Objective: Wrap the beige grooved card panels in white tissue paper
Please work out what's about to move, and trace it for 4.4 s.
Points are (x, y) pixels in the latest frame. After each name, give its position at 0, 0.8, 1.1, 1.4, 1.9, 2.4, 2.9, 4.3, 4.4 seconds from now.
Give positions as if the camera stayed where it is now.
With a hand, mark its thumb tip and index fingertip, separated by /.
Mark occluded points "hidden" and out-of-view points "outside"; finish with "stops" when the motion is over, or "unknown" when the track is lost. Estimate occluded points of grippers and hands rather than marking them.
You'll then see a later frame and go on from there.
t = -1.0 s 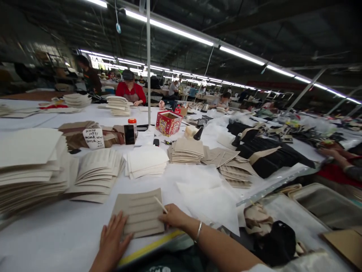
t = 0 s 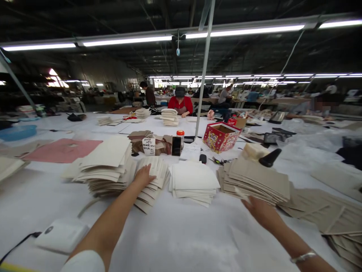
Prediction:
cream ribbed card panel: (152, 168) outside (182, 260) (184, 264) stops
beige sheet with white underside: hidden hidden hidden (193, 174) (190, 207) (189, 214) stops
left hand: (154, 176)/(151, 167) (146, 267)/(156, 262) (155, 260)/(166, 262) (153, 254)/(166, 247) (176, 217)/(176, 214) (173, 228)/(174, 224) (174, 226)/(175, 224) (173, 223)/(176, 223) (173, 223)/(176, 224)

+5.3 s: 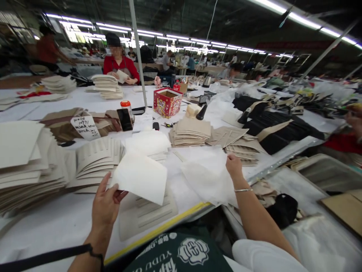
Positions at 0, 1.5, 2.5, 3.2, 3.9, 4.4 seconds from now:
beige sheet with white underside: (140, 176) (152, 214) (149, 197) stops
white translucent backing paper: (206, 175) (221, 181) stops
left hand: (120, 185)/(109, 172) (135, 224)/(136, 209) (139, 210)/(133, 199) (141, 209)/(136, 201) stops
right hand: (225, 158)/(223, 159) (172, 201)/(174, 219) (170, 196)/(175, 198) (174, 198)/(178, 200) (175, 198)/(177, 199) (174, 197)/(175, 197)

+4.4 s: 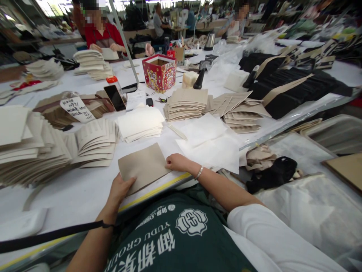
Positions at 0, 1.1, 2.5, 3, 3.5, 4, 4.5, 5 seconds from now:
left hand: (136, 177)/(132, 171) (131, 187)/(129, 178) (166, 177)/(168, 173) (167, 175)/(168, 174) (166, 168)/(165, 167) (165, 170)/(165, 163) stops
right hand: (167, 166)/(169, 166) (167, 168)/(170, 170) (165, 161)/(167, 161) (162, 156)/(164, 156) (162, 155)/(162, 155) (161, 150)/(160, 151) (159, 145)/(157, 148) (155, 143)/(157, 145)

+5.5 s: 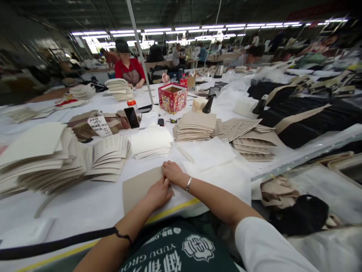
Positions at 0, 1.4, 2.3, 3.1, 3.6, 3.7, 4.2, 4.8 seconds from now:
left hand: (170, 192)/(169, 182) (135, 225)/(131, 215) (142, 203)/(139, 197) (139, 188)/(140, 183) (134, 189)/(133, 186) (136, 187)/(136, 183) (140, 185)/(139, 177) (134, 185)/(132, 174)
right hand: (165, 171)/(164, 169) (167, 206)/(161, 204) (156, 194)/(155, 192) (152, 184)/(149, 180) (154, 180)/(154, 179) (153, 180)/(151, 177) (152, 177)/(151, 175) (161, 177)/(155, 173)

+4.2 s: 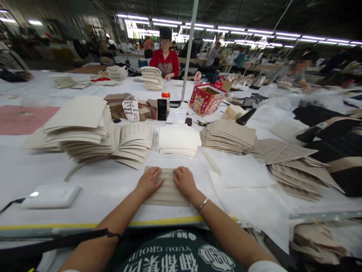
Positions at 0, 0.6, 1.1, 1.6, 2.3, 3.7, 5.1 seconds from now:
ivory bone folder tool: (211, 162) (211, 162) (211, 162) (211, 162) (211, 162) (211, 162) (204, 150)
left hand: (162, 179)/(161, 171) (156, 178)/(155, 166) (151, 174)/(150, 170) (150, 175)/(150, 174) (150, 170)/(152, 165) (156, 228)/(155, 206) (165, 194)/(157, 176)
right hand: (176, 176)/(174, 173) (184, 177)/(178, 171) (157, 179)/(154, 177) (157, 180)/(154, 178) (157, 180)/(154, 177) (166, 189)/(165, 177) (208, 159)/(207, 154)

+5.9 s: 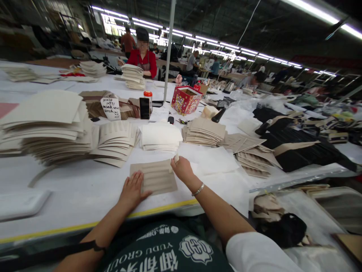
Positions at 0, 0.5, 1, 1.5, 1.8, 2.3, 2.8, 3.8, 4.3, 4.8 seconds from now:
ivory bone folder tool: (174, 162) (180, 177) (145, 169) (143, 169) (140, 167) (164, 171) (188, 175) (164, 160) (163, 160) (160, 156)
left hand: (148, 190)/(142, 175) (138, 185)/(140, 175) (137, 186)/(140, 175) (137, 189)/(137, 173) (137, 189)/(137, 173) (153, 193)/(159, 180) (143, 187)/(149, 184) (154, 200)/(154, 179) stops
right hand: (172, 160)/(174, 163) (174, 178)/(172, 180) (142, 171)/(144, 173) (139, 172)/(142, 174) (136, 171)/(140, 174) unknown

